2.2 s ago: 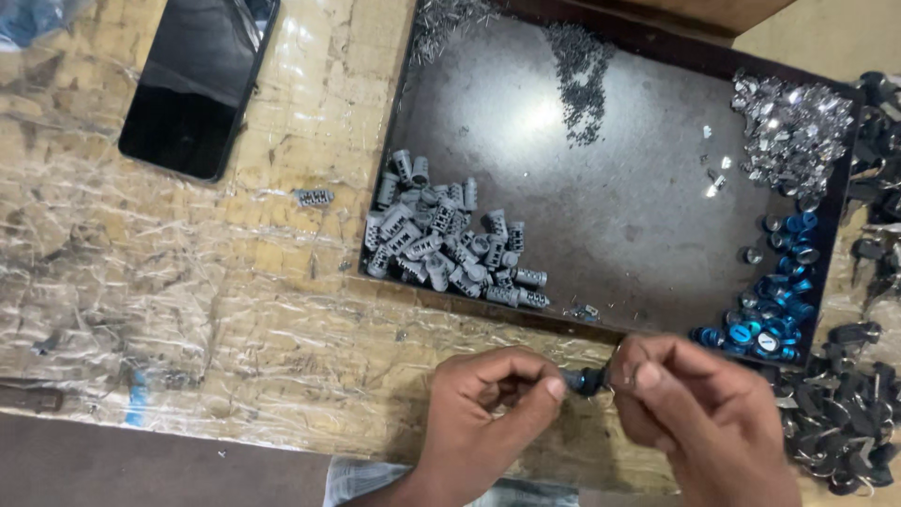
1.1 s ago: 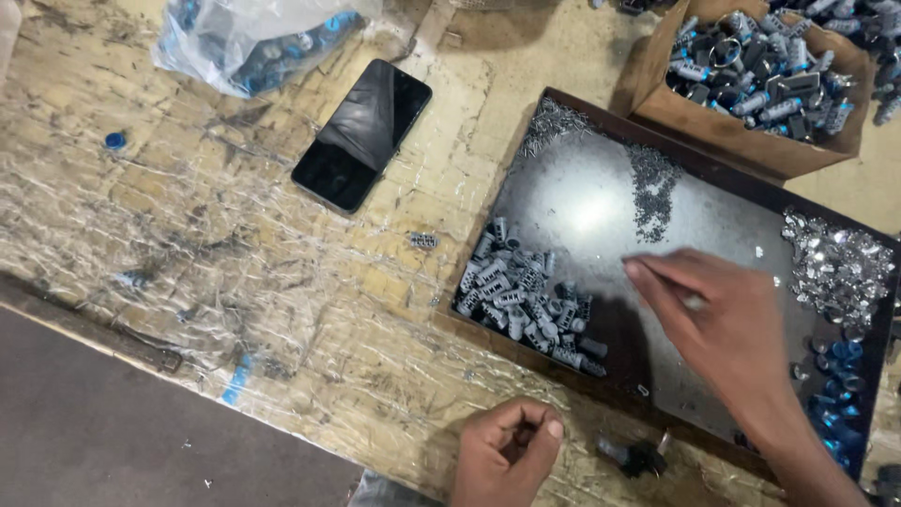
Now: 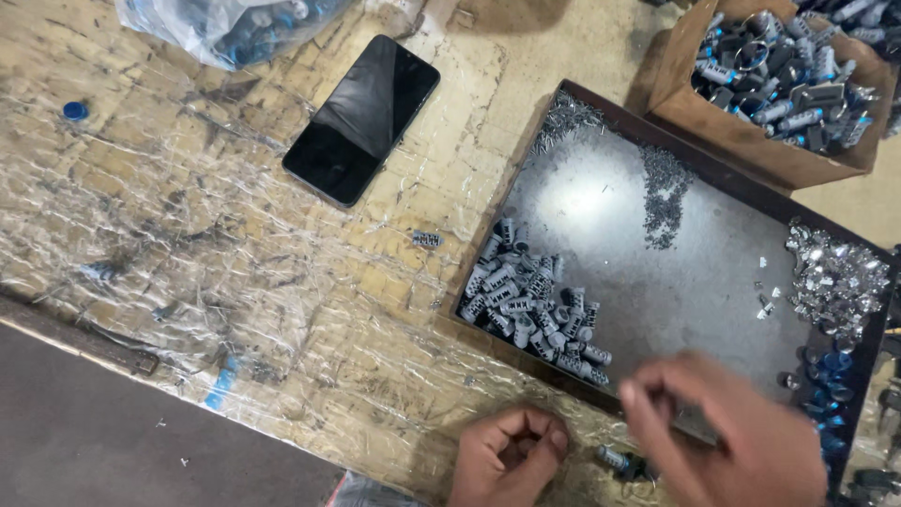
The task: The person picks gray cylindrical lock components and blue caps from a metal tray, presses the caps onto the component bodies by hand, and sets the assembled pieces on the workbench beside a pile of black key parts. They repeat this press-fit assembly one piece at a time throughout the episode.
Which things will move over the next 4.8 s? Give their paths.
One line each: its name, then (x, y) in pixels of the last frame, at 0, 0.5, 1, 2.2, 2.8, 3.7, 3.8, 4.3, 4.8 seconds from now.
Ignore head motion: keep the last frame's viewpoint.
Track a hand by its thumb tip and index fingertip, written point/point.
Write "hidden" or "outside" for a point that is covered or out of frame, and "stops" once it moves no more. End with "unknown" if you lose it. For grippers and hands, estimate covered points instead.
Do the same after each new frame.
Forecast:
gray slotted lock cylinder: (597, 355) (597, 355) (597, 355) (662, 362) outside outside outside (572, 494) (559, 477)
left hand: (564, 438)/(564, 447) (595, 503)/(603, 505) outside (542, 446)/(551, 459) outside outside outside (550, 484)/(553, 471) (542, 466)/(544, 461)
right hand: (618, 386)/(625, 380) outside outside (660, 384)/(668, 340) outside outside outside/(596, 506) outside/(644, 480) (767, 415)/(768, 386)

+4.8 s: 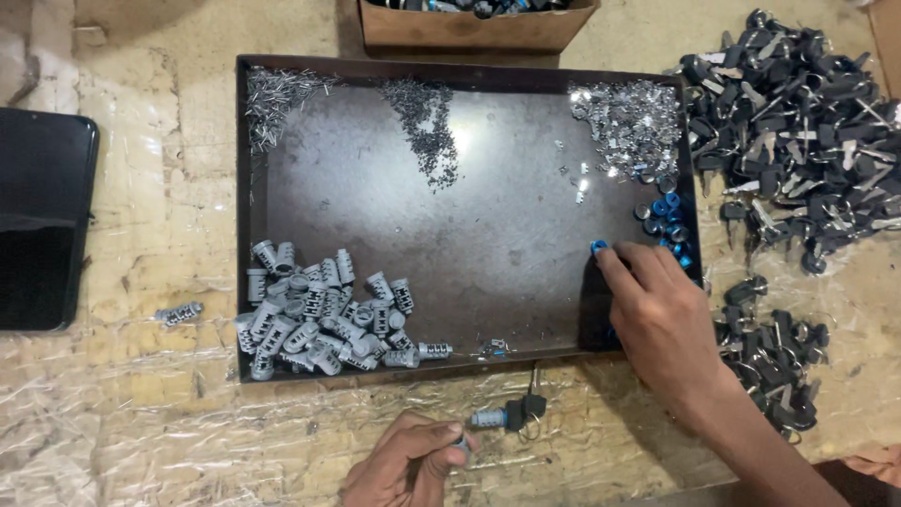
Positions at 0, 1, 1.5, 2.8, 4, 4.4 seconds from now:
gray slotted lock cylinder: (460, 444) (473, 485) (480, 506) hidden hidden hidden
blue lock cap: (598, 248) outside (482, 502) (497, 474) hidden hidden
left hand: (457, 434)/(455, 430) outside outside/(489, 482) (502, 491)/(495, 472) (467, 419)/(481, 419) (467, 421)/(478, 412)
right hand: (627, 277)/(616, 250) outside outside/(509, 506) (513, 460)/(522, 465) (529, 310)/(532, 301) (531, 336)/(519, 327)

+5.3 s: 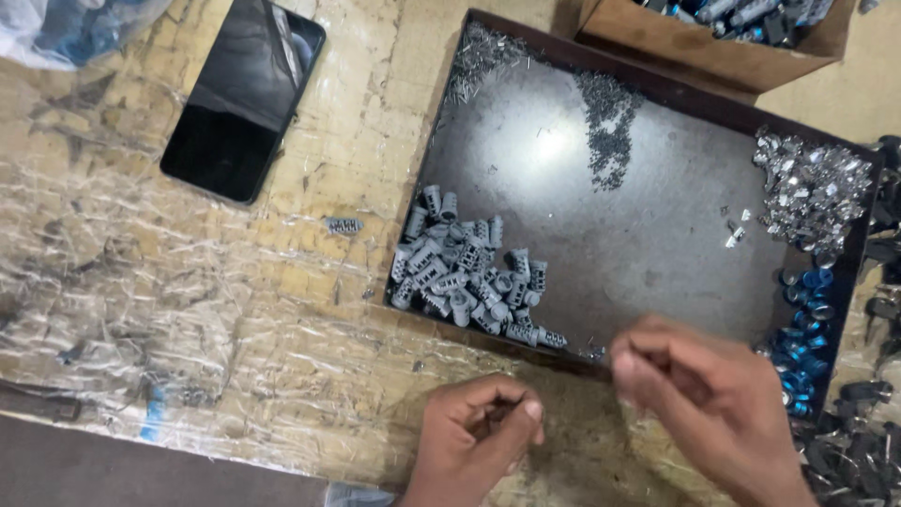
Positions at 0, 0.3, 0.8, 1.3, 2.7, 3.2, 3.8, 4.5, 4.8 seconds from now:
tiny silver metal plate: hidden (586, 454) (577, 437) hidden hidden hidden (570, 440) (553, 427) (549, 425)
left hand: (537, 411)/(539, 420) (573, 452)/(575, 460) (568, 452)/(558, 446) (539, 414)/(535, 417) (533, 402)/(530, 412) (524, 385)/(527, 397) (557, 437)/(568, 436) (541, 424)/(554, 425) (537, 424)/(549, 423)
right hand: (616, 349)/(609, 350) (611, 467)/(599, 458) (595, 441)/(597, 430) (567, 133)/(569, 120) (562, 178)/(561, 170) (602, 310)/(611, 305) (570, 451)/(589, 448) (554, 444)/(563, 418) (558, 449)/(557, 416)

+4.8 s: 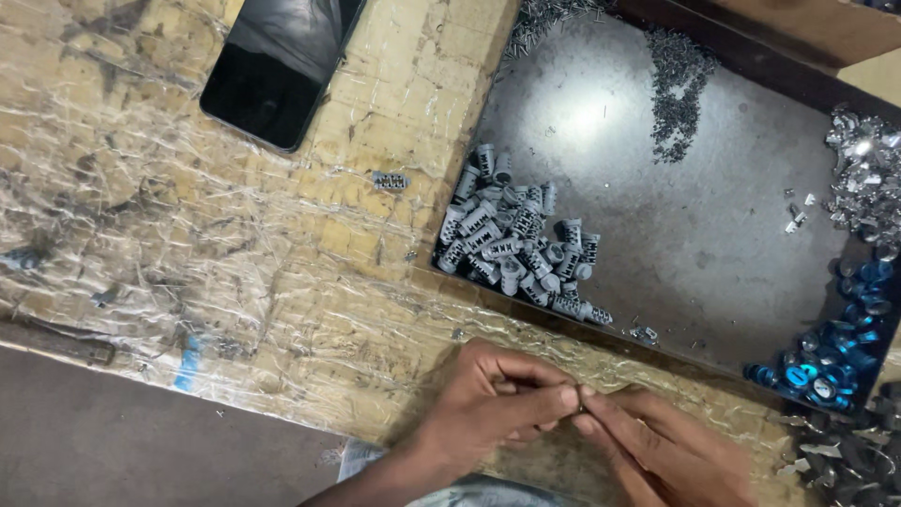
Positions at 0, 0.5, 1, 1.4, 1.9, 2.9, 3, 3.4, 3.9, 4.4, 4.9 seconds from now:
gray slotted lock cylinder: (595, 314) (595, 314) (595, 314) (679, 284) (668, 449) (620, 467) (620, 468) (633, 456) (561, 410) (575, 414) (560, 430)
blue lock cap: hidden hidden hidden hidden hidden hidden hidden hidden hidden (750, 309) (656, 402)
tiny silver metal plate: (580, 401) (573, 407) (562, 396) (554, 388) (614, 440) hidden hidden hidden hidden hidden hidden
left hand: (572, 400)/(583, 400) (567, 411)/(576, 411) (550, 391)/(550, 396) (547, 386)/(547, 396) (597, 426)/(609, 444) (614, 462)/(597, 469) (618, 467)/(607, 474) (619, 456)/(613, 446) (546, 409)/(551, 401) (567, 413)/(566, 408) (550, 425)/(551, 412)
right hand: (585, 425)/(588, 393) (573, 431)/(584, 401) (630, 336)/(640, 304) (669, 286)/(685, 260) (660, 462)/(684, 423) (604, 475)/(627, 452) (604, 475)/(625, 449) (599, 466)/(626, 453) (755, 376)/(776, 354) (778, 344)/(778, 313) (669, 421)/(685, 398)

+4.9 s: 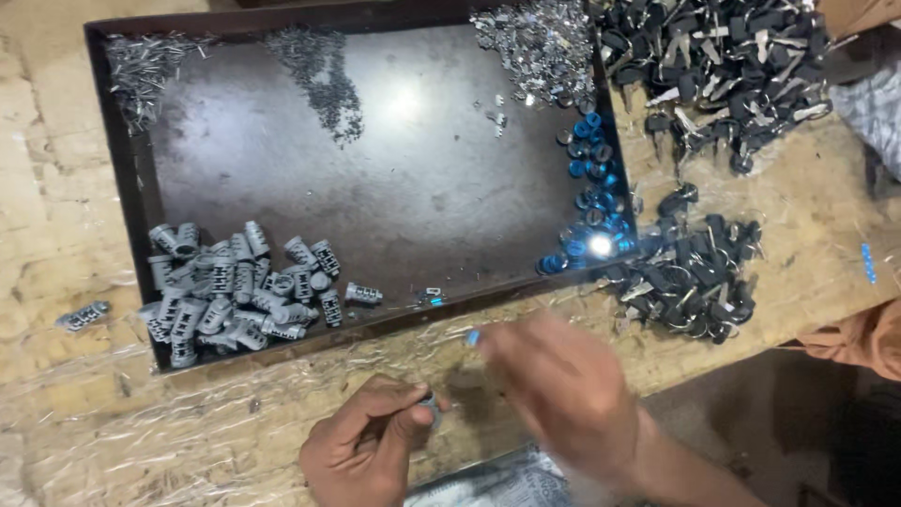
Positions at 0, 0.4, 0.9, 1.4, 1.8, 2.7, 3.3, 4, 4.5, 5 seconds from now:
gray slotted lock cylinder: (428, 410) (448, 506) (463, 451) (420, 422) (444, 424) (440, 392) (421, 366) (393, 368) stops
blue lock cap: (473, 338) (466, 489) (473, 445) (430, 416) (453, 427) (445, 387) (429, 362) (407, 362) stops
pair of black-headed keys on a ring: hidden hidden hidden (703, 258) (514, 411) (456, 390) (437, 357) stops
left hand: (429, 407)/(423, 396) (443, 480)/(429, 456) (458, 450)/(454, 428) (424, 416)/(419, 408) (455, 426)/(461, 410) (444, 389)/(445, 377) (442, 388)/(429, 362) (419, 370)/(426, 367) (419, 363)/(419, 368) (447, 371)/(443, 369)
right hand: (496, 345)/(487, 322) outside/(468, 467) (518, 438)/(511, 421) (701, 275)/(710, 259) (524, 390)/(518, 376) (477, 384)/(474, 369) (493, 105)/(495, 92) (446, 224)/(433, 209) (411, 163)/(408, 152) (505, 352)/(505, 343)

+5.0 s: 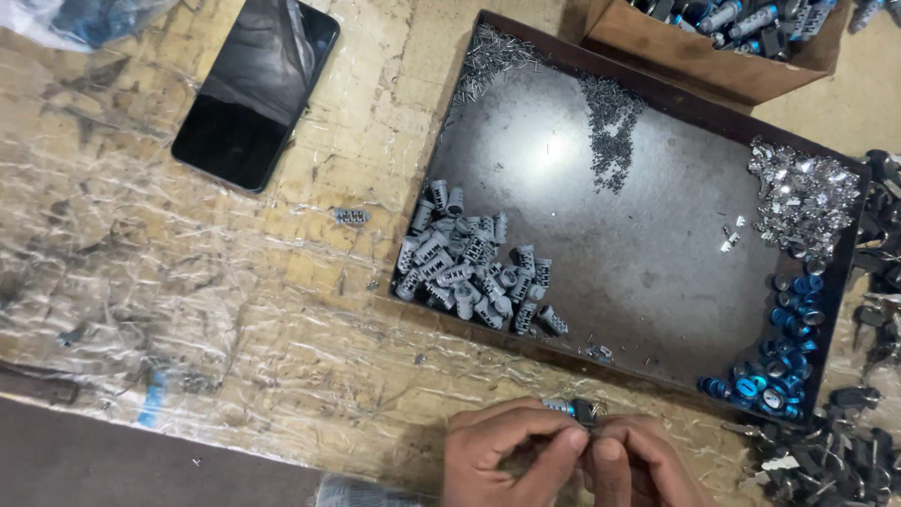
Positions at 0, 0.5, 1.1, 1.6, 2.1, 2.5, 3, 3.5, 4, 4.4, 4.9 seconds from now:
gray slotted lock cylinder: (553, 321) (553, 321) (553, 321) (553, 321) (553, 321) (553, 321) (553, 321) (553, 321) (623, 327) (599, 451) (596, 482)
tiny silver metal plate: (591, 437) (585, 450) hidden hidden (560, 427) (563, 447) (562, 438) (541, 451) (568, 442) (588, 436) hidden
left hand: (573, 432)/(569, 427) (579, 444)/(569, 452) (541, 411)/(535, 420) (531, 403)/(528, 411) (537, 416)/(547, 426) (545, 442)/(560, 446) (549, 439)/(565, 440) (524, 441)/(533, 443) (529, 397)/(535, 417) (572, 434)/(576, 452) (576, 462)/(565, 468)
right hand: (610, 441)/(608, 432) (594, 447)/(601, 439) (570, 187)/(570, 173) (560, 146)/(555, 138) (551, 437)/(565, 432) (559, 456)/(572, 453) (569, 467)/(572, 434) (561, 424)/(560, 403) (624, 346)/(631, 313) (599, 462)/(611, 429) (586, 485)/(603, 458)

